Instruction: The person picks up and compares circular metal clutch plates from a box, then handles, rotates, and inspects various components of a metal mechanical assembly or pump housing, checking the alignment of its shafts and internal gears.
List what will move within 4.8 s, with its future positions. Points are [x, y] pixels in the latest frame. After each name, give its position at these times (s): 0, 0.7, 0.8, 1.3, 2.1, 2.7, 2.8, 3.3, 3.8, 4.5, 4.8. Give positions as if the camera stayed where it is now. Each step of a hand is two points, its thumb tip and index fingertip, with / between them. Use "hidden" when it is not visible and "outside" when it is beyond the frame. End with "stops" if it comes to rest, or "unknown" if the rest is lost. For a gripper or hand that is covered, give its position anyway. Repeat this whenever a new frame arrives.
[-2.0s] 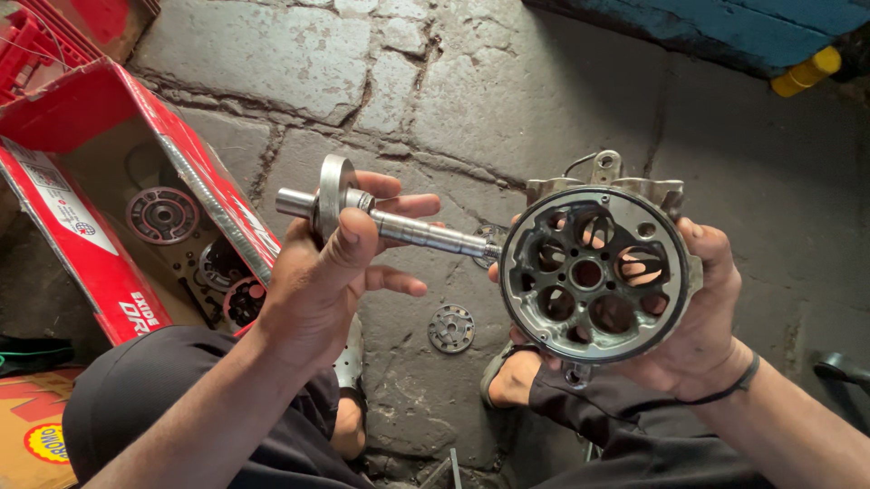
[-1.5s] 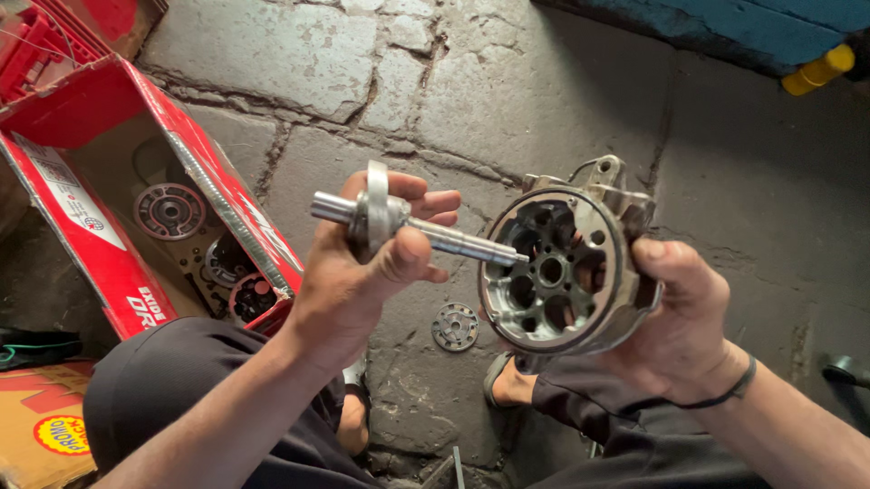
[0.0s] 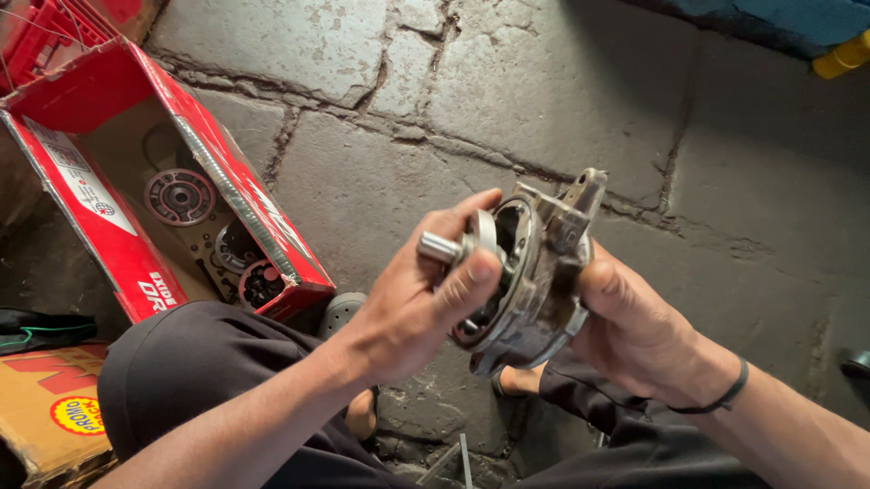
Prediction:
steel shaft with swash plate disc: [476, 255] [496, 269] [496, 268] [489, 285] [445, 283] [482, 293] [480, 291] [470, 299] [467, 287] [464, 286] [479, 301]
round metal compressor housing: [536, 278] [548, 284] [551, 281] [541, 306] [550, 304] [540, 312] [537, 310] [539, 309] [555, 305] [533, 305] [528, 318]
left hand: [478, 259]/[488, 191] [510, 286]/[499, 219] [500, 281]/[485, 223] [495, 320]/[490, 268] [444, 279]/[447, 267] [483, 327]/[488, 282] [485, 322]/[486, 277] [472, 295]/[468, 280] [466, 296]/[468, 262] [461, 296]/[469, 271] [477, 337]/[481, 286]
right hand: [608, 268]/[508, 234] [594, 280]/[550, 258] [593, 278]/[553, 254] [570, 305]/[544, 268] [577, 315]/[549, 253] [571, 320]/[539, 276] [563, 320]/[535, 273] [568, 338]/[551, 265] [583, 326]/[558, 262] [559, 332]/[551, 258] [564, 329]/[534, 267]

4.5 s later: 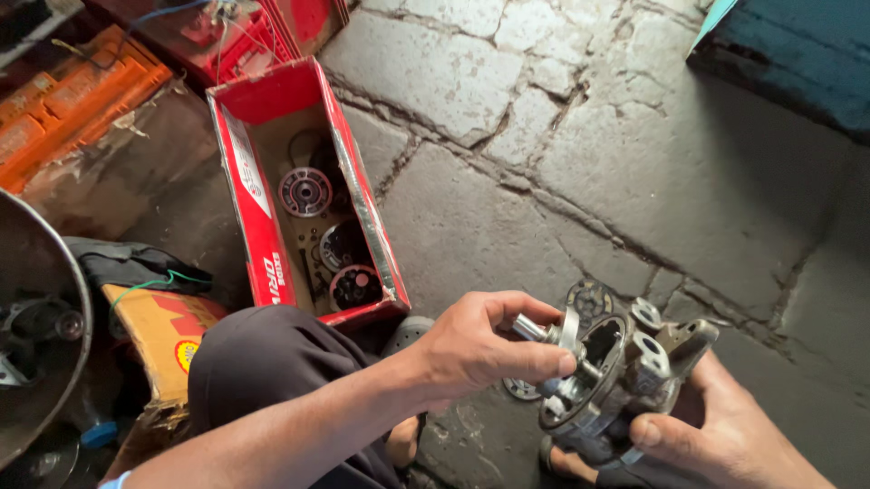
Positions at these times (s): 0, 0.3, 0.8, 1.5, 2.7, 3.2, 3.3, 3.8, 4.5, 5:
steel shaft with swash plate disc: [563, 346] [574, 365] [571, 356] [570, 356] [568, 334] [562, 333] [558, 331] [570, 350] [595, 318] [616, 352]
round metal compressor housing: [617, 384] [609, 396] [609, 388] [609, 389] [621, 372] [613, 371] [612, 371] [617, 362] [627, 347] [642, 379]
left hand: [562, 357]/[567, 331] [568, 401]/[575, 351] [573, 382]/[573, 344] [569, 388]/[575, 336] [563, 365]/[572, 314] [564, 337]/[565, 313] [565, 321]/[563, 319] [587, 320]/[579, 345] [780, 344]/[642, 328] [868, 359]/[705, 303]
right hand: [642, 423]/[647, 342] [652, 424]/[626, 346] [640, 418]/[637, 342] [649, 408]/[624, 340] [656, 408]/[641, 335] [645, 416]/[636, 329] [623, 428]/[634, 319] [602, 420]/[635, 315] [649, 362]/[658, 304] [669, 351]/[666, 294]

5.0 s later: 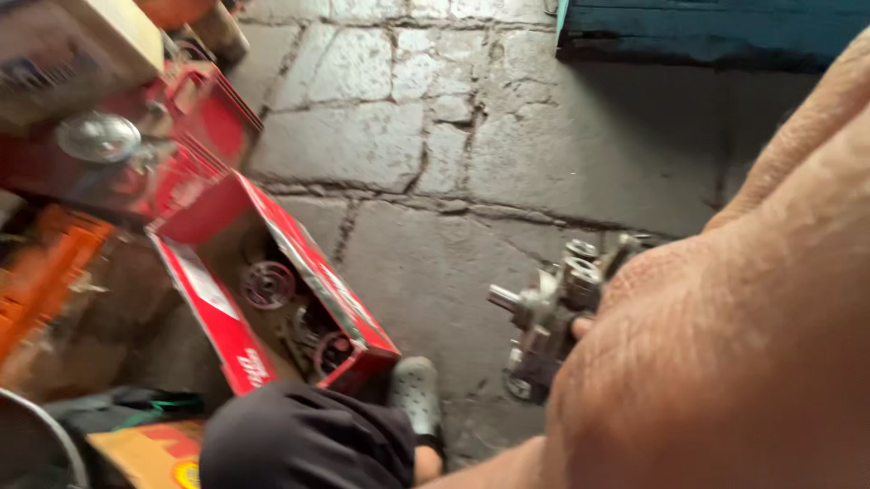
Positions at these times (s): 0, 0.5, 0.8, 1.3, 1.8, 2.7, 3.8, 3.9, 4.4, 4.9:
steel shaft with swash plate disc: [533, 306] [589, 306] [553, 299] [506, 311] [497, 306] [515, 272] [511, 305] [501, 300] [497, 299] [494, 297]
round metal compressor housing: [560, 319] [619, 282] [585, 302] [538, 326] [530, 319] [544, 285] [551, 326] [544, 323] [546, 305] [532, 303]
left hand: [690, 235]/[582, 241] [720, 242]/[606, 220] [731, 263]/[626, 222] [707, 216]/[619, 164] [619, 208]/[567, 134] [503, 274]/[515, 281] [505, 308]/[514, 290] [498, 303]/[509, 284] [486, 286]/[471, 311] [492, 302]/[478, 302]
right hand: [562, 287]/[559, 246] [534, 280]/[530, 240] [527, 287]/[526, 250] [542, 291]/[535, 257] [547, 296]/[531, 265] [568, 265]/[539, 254] [592, 296]/[549, 308] [597, 294]/[546, 311] [580, 325]/[535, 277] [553, 323]/[537, 263]

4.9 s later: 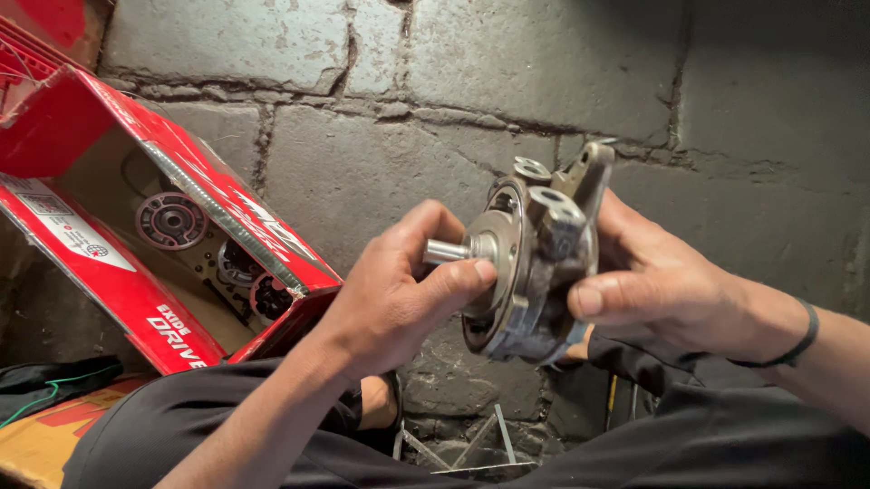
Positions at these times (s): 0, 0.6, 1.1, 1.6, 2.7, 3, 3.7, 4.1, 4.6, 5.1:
steel shaft with swash plate disc: [487, 258] [486, 258] [461, 244] [485, 256] [403, 201] [406, 203] [415, 205] [431, 215] [434, 213] [467, 210]
round metal compressor housing: [537, 261] [544, 260] [545, 259] [527, 263] [449, 202] [453, 206] [468, 208] [486, 218] [486, 217] [497, 219]
left hand: [488, 267]/[462, 263] [476, 273]/[467, 256] [441, 240]/[432, 250] [474, 256]/[459, 281] [421, 247]/[400, 147] [429, 249]/[400, 148] [447, 256]/[403, 145] [468, 277]/[415, 140] [469, 274]/[410, 152] [531, 296]/[417, 138]
right hand: [579, 295]/[532, 201] [581, 317]/[538, 194] [586, 305]/[544, 187] [574, 284]/[529, 210] [576, 209]/[569, 283] [550, 262]/[544, 239] [561, 202]/[524, 274] [567, 200]/[543, 247] [566, 218]/[531, 260] [520, 217]/[489, 246]

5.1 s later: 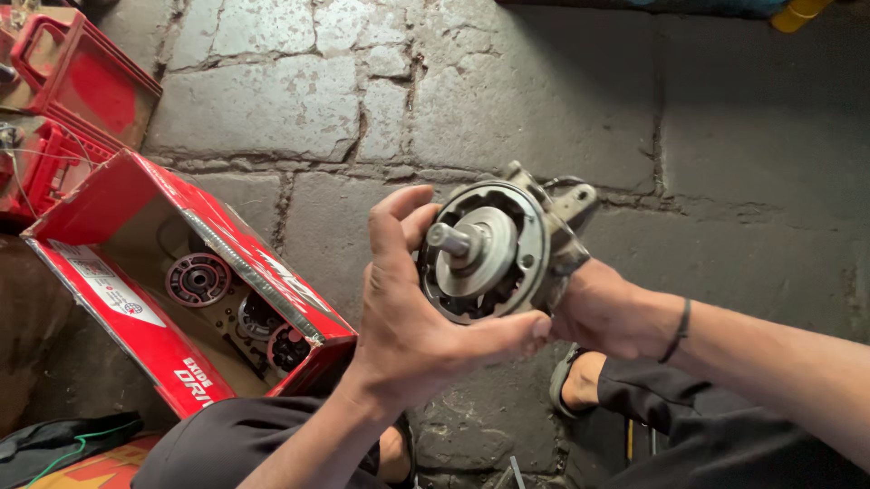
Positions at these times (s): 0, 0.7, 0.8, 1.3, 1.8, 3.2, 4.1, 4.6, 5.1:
steel shaft with swash plate disc: [474, 250] [458, 229] [468, 234] [481, 251] [468, 249] [420, 238] stops
round metal compressor housing: [500, 254] [489, 238] [494, 241] [501, 256] [498, 255] [472, 243] stops
left hand: [533, 318]/[431, 191] [511, 298]/[412, 181] [527, 303]/[422, 179] [539, 327]/[448, 194] [527, 327]/[447, 197] [456, 299]/[393, 193] [465, 299]/[400, 196] [467, 304]/[399, 195] [455, 292]/[400, 203]
right hand: [522, 255]/[496, 282] [562, 238]/[518, 254] [537, 245]/[509, 282] [537, 247]/[501, 266] [543, 273]/[505, 281] [514, 242]/[497, 319] [532, 247]/[490, 285] [529, 254]/[488, 285] [546, 227]/[512, 278]

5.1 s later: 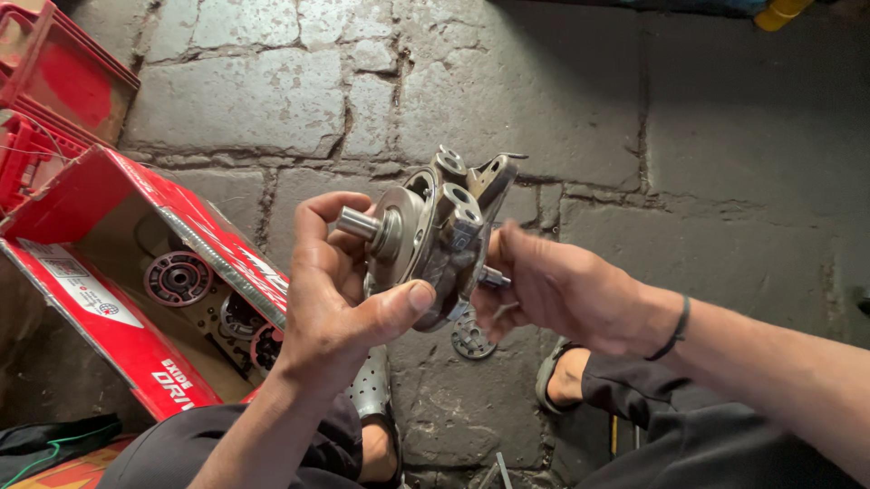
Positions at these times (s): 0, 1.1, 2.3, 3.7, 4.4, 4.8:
steel shaft with swash plate disc: [391, 235] [403, 233] [473, 289] [473, 292] [484, 294] [491, 296]
round metal compressor housing: [438, 244] [386, 237] [446, 284] [447, 289] [452, 290] [444, 286]
small metal dowel pin: hidden hidden [488, 236] [527, 199] [494, 226] [481, 233]
left hand: [418, 292]/[366, 200] [280, 222]/[397, 194] [361, 243]/[456, 236] [361, 250]/[457, 245] [367, 247]/[465, 246] [370, 250]/[448, 245]
right hand: [516, 224]/[483, 276] [481, 333]/[460, 271] [494, 253]/[485, 225] [546, 189]/[537, 189] [513, 236]/[491, 214] [488, 237]/[504, 226]

